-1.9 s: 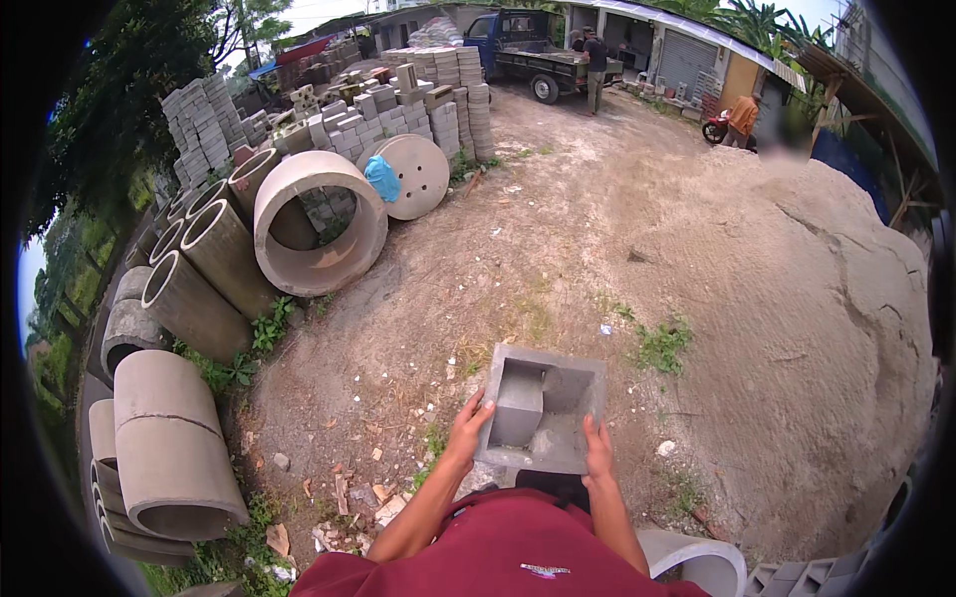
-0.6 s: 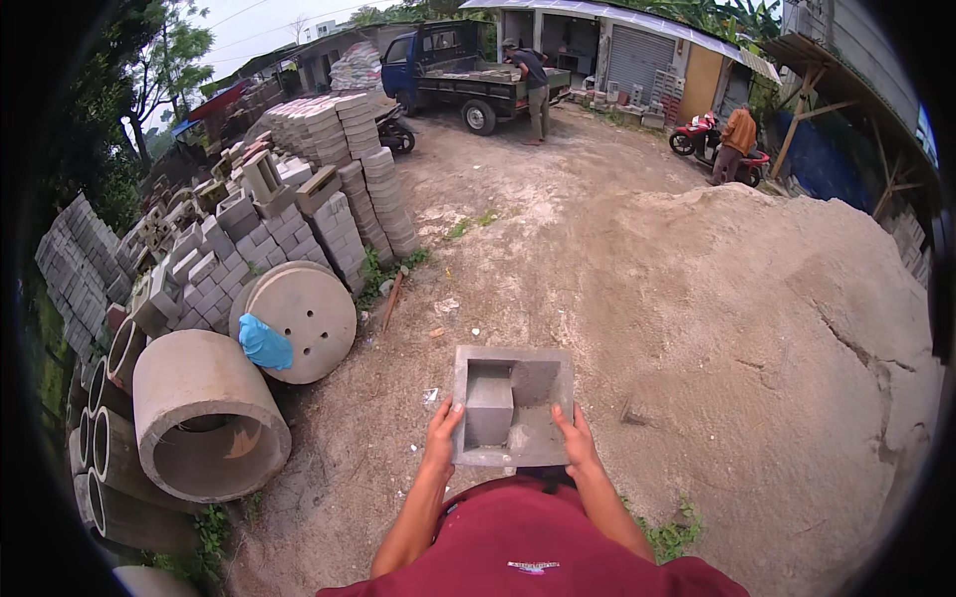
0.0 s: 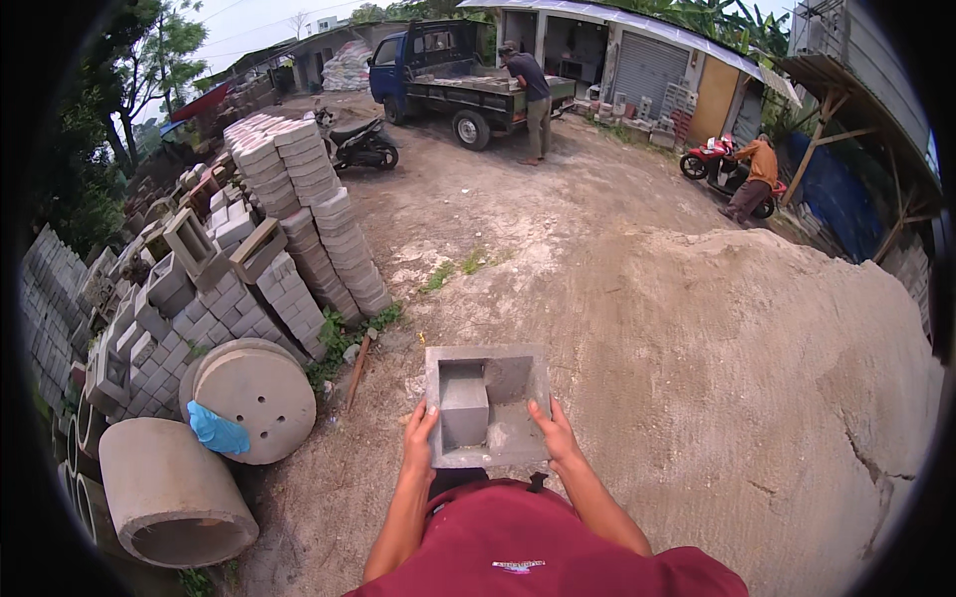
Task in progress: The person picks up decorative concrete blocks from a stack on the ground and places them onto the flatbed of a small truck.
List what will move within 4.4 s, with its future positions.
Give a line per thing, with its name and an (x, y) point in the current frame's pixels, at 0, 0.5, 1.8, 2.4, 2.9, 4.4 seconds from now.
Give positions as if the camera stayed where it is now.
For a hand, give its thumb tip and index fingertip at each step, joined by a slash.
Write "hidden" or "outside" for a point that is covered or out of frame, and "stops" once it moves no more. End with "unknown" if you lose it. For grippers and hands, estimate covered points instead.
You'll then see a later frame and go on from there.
square gray decorative concrete block: (487, 406) (513, 252) (511, 141) (499, 126) (484, 115) (481, 89)
left hand: (434, 410)/(435, 394) (476, 246)/(475, 248) (498, 142)/(491, 144) (490, 127)/(484, 129) (474, 115)/(472, 116) (471, 90)/(475, 90)
right hand: (533, 403)/(536, 393) (543, 254)/(549, 262) (523, 141)/(528, 147) (510, 125)/(514, 130) (493, 115)/(497, 120) (484, 91)/(489, 91)

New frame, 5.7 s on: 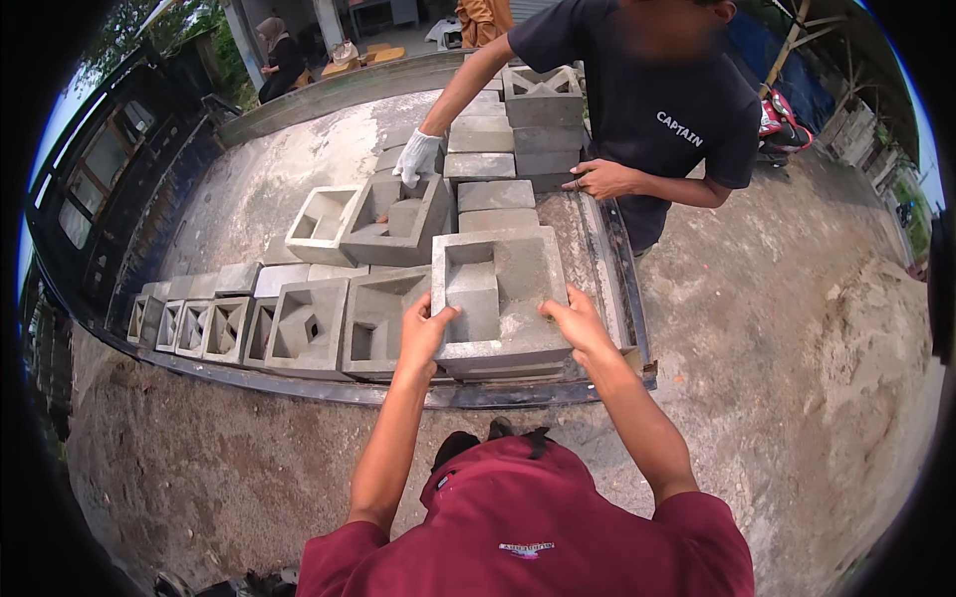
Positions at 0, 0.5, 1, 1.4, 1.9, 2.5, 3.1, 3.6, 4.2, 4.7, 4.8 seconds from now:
left hand: (455, 310)/(453, 292) (430, 347)/(435, 324) (505, 449)/(510, 431) (641, 502)/(652, 492) (691, 554)/(688, 552) (773, 575)/(770, 572) outside unknown
right hand: (540, 305)/(537, 287) (600, 322)/(575, 314) (597, 468)/(597, 466) (668, 562)/(662, 561) outside outside outside unknown

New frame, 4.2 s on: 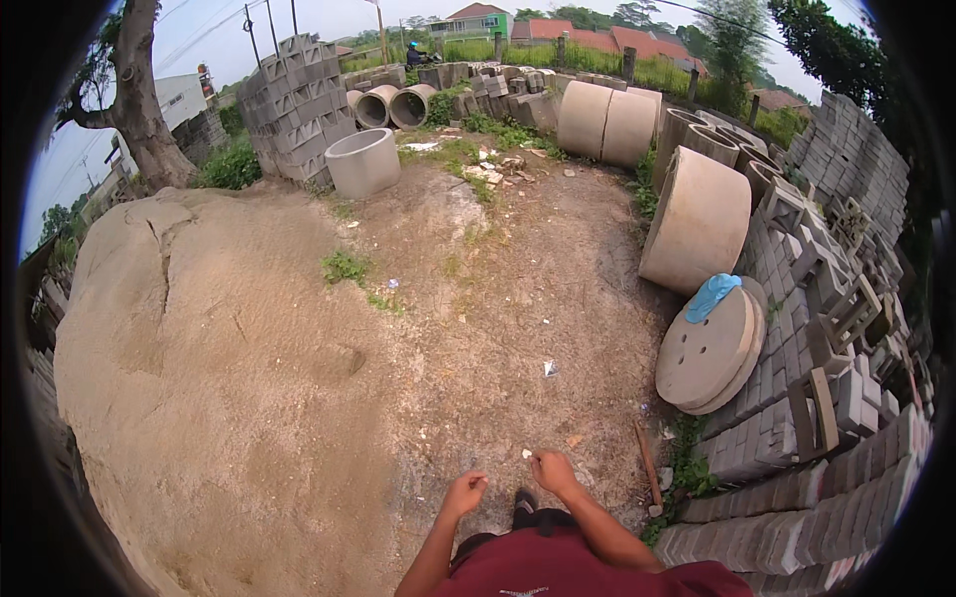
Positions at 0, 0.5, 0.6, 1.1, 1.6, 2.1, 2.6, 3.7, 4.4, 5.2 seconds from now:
left hand: (486, 478)/(483, 474) (471, 344)/(470, 348) (455, 311)/(453, 315) (428, 245)/(428, 252) (435, 169)/(434, 174) (414, 136)/(413, 140) (417, 131)/(416, 135) (397, 106)/(397, 109) (372, 103)/(373, 105) (344, 116)/(345, 117)
right hand: (530, 459)/(536, 459) (501, 346)/(510, 354) (493, 310)/(502, 316) (455, 224)/(460, 227) (453, 160)/(457, 164) (431, 131)/(434, 134) (427, 116)/(429, 118) (404, 99)/(407, 100) (378, 99)/(378, 99) (346, 111)/(344, 112)

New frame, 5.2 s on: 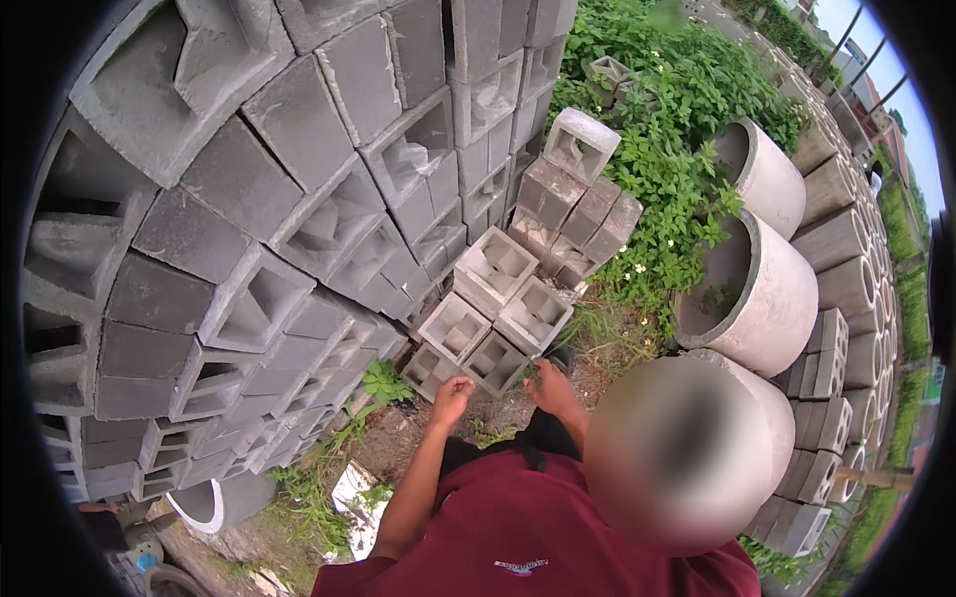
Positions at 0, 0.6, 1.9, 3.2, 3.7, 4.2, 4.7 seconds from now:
square gray decorative concrete block: (494, 270) (493, 266) (514, 380) outside outside (178, 592) (139, 565)
left hand: (471, 381)/(472, 380) (497, 307)/(472, 311) (547, 415)/(512, 419) outside outside outside (148, 582)/(148, 572)
right hand: (527, 381)/(539, 361) (524, 275)/(534, 252) (529, 332)/(519, 333) (247, 570)/(265, 577) (200, 580)/(216, 586) (160, 570)/(172, 574) (126, 546)/(135, 549)

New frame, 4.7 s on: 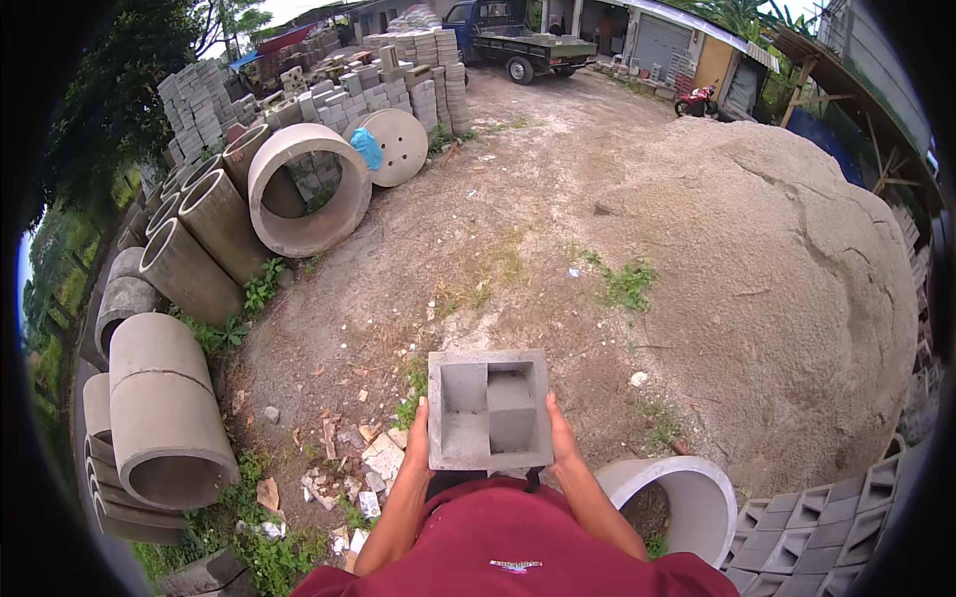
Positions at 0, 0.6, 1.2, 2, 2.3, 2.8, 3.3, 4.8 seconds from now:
square gray decorative concrete block: (488, 409) (504, 199) (532, 127) (536, 85) (542, 77) (553, 68) (567, 64) (594, 54)
left hand: (423, 399)/(452, 398) (465, 182)/(479, 197) (508, 115)/(515, 127) (521, 80)/(523, 88) (528, 71)/(531, 79) (543, 62)/(544, 69) (557, 60)/(557, 66) (588, 52)/(589, 55)
right hand: (551, 396)/(525, 395) (543, 196)/(529, 206) (558, 124)/(550, 135) (553, 82)/(547, 89) (557, 75)/(552, 82) (565, 68)/(561, 73) (577, 62)/(574, 66) (600, 53)/(599, 57)

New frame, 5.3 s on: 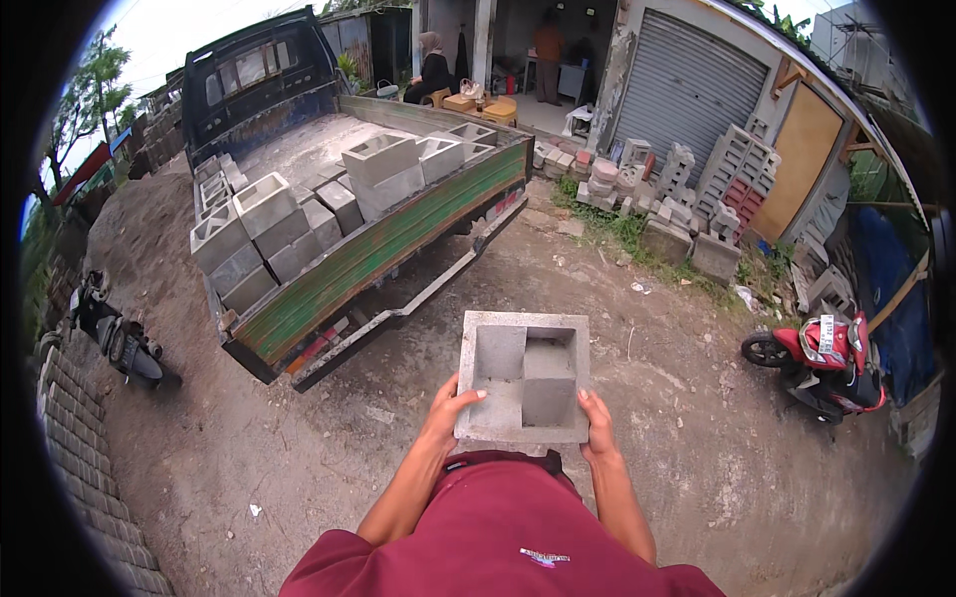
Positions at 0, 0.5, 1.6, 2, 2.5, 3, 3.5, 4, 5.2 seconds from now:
square gray decorative concrete block: (523, 376) (507, 232) (429, 136) (422, 138) (420, 142) (418, 145) (417, 145) (419, 138) (424, 132)
left hand: (482, 395)/(483, 371) (483, 253)/(471, 245) (414, 142)/(401, 148) (407, 146)/(386, 145) (405, 151)/(388, 129) (402, 153)/(379, 148) (400, 153)/(379, 151) (409, 166)/(390, 151) (412, 162)/(395, 155)
right hand: (580, 394)/(570, 381) (546, 227)/(537, 222) (452, 132)/(445, 131) (444, 133)/(438, 132) (441, 136)/(432, 135) (439, 136)/(431, 134) (439, 135)/(429, 133) (437, 125)/(433, 116) (428, 145)/(427, 138)

